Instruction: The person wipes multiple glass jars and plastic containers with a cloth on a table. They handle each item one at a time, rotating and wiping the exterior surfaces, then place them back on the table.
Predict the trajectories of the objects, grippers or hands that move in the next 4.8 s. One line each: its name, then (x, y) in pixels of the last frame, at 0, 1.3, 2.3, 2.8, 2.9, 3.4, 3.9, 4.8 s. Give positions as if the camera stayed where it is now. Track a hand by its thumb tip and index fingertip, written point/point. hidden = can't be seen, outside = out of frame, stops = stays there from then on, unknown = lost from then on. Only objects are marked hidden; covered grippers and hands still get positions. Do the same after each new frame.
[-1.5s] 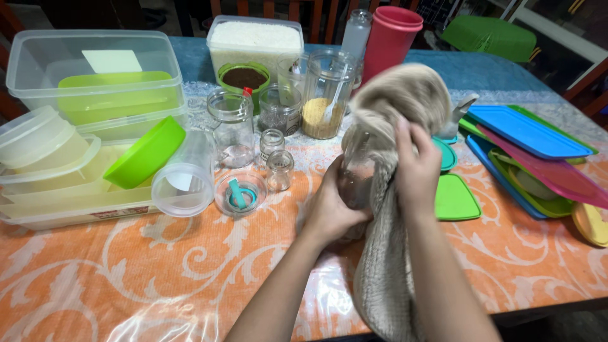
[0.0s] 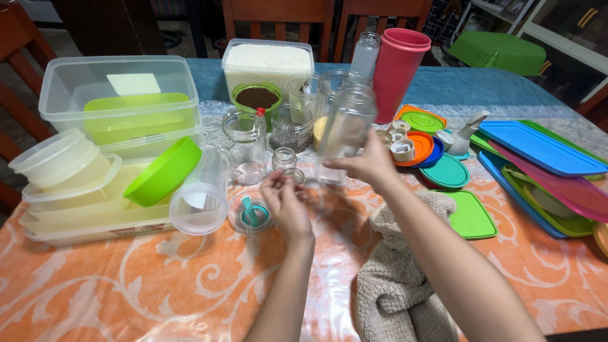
tall square glass bottle: (346, 128) (316, 131) stops
beige towel: (404, 276) (408, 279) (443, 226) (553, 242) (554, 244) (454, 208) (428, 213) (428, 212)
large wide-mouth glass jar: hidden (369, 102) (369, 102) (369, 102) (369, 102) (369, 102) (372, 90) (392, 75)
left hand: (290, 181)/(283, 173) (384, 241)/(397, 213) (411, 161)/(426, 163) (507, 326)/(479, 270) (525, 324)/(513, 307) (395, 164)/(390, 152) (386, 102)/(382, 74) (406, 78)/(408, 69)
right hand: (327, 164)/(355, 130) (432, 205)/(431, 214) (486, 174)/(457, 171) outside/(603, 165) outside/(591, 152) (459, 184)/(471, 169) (442, 197)/(440, 191) (444, 194)/(441, 193)

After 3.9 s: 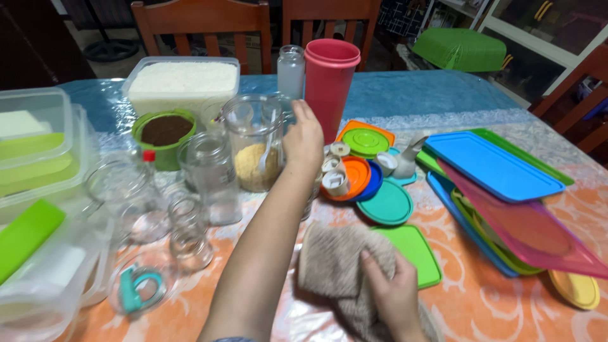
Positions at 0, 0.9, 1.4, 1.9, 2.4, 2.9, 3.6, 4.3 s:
beige towel: (351, 276) (355, 271) (368, 287) (361, 299) (333, 338) outside outside (309, 295)
large wide-mouth glass jar: (288, 122) (306, 103) (280, 200) (245, 297) (245, 290) (243, 303) outside (243, 315)
left hand: (307, 133)/(297, 102) (325, 105)/(325, 95) (273, 197)/(272, 167) (235, 294)/(250, 273) (259, 334)/(205, 235) (267, 322)/(233, 266) outside/(260, 285) (214, 307)/(274, 275)
right hand: (366, 256)/(366, 246) (371, 249)/(369, 245) (389, 250)/(386, 242) (371, 256)/(370, 250) (329, 269)/(339, 251) (283, 273)/(277, 267) (266, 282)/(256, 256) (366, 232)/(347, 216)

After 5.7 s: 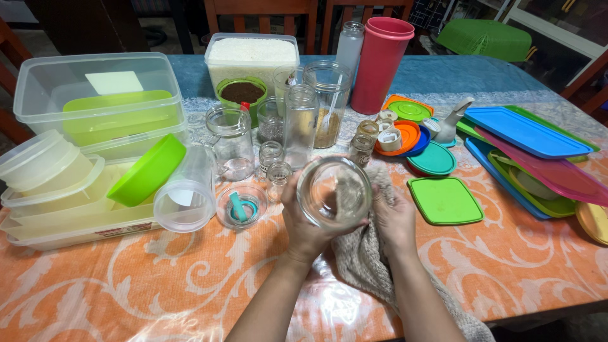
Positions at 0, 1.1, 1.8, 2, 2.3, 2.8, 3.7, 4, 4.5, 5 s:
beige towel: (371, 252) (381, 247) (388, 242) (387, 245) (387, 244) (374, 231) (401, 265) (395, 260) (395, 261) (355, 266)
large wide-mouth glass jar: (333, 195) (357, 187) (390, 171) (389, 171) (388, 169) (331, 191) (351, 200) (353, 199) (343, 192) (350, 195)
small glass jar: (278, 181) (278, 181) (309, 185) (293, 181) (290, 183) (285, 188) stops
left hand: (364, 222)/(302, 170) (374, 223)/(305, 165) (315, 198)/(297, 174) (308, 190)/(279, 171) (310, 185)/(279, 163) (306, 170)/(346, 182) (347, 193)/(340, 184) (344, 190)/(342, 189) (332, 185)/(332, 184) (323, 189)/(353, 186)
right hand: (375, 186)/(368, 186) (396, 188)/(407, 180) (413, 191)/(432, 182) (412, 192)/(434, 182) (411, 188)/(433, 177) (367, 204)/(380, 194) (315, 264)/(329, 197) (321, 249)/(332, 200) (329, 268)/(335, 214) (338, 254)/(349, 187)

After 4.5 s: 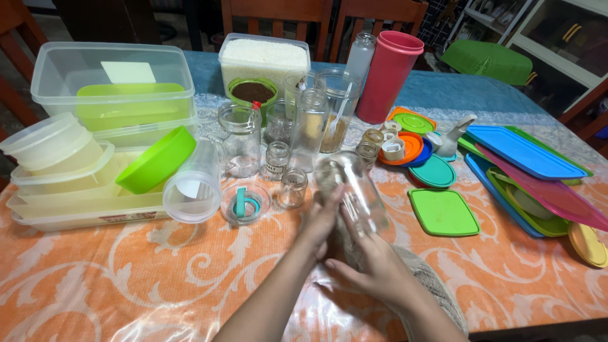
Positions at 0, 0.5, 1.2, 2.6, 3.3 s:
beige towel: (399, 266) (361, 268) (369, 271) (363, 266) (411, 257)
large wide-mouth glass jar: (351, 197) (360, 199) (366, 204) (356, 202) (378, 198)
left hand: (341, 189)/(340, 188) (334, 192)/(361, 191) (357, 202)/(359, 191) (353, 198)/(344, 170) (396, 237)/(350, 168)
right hand: (334, 269)/(343, 217) (346, 255)/(359, 191) (347, 254)/(366, 196) (357, 261)/(362, 194) (413, 204)/(407, 184)

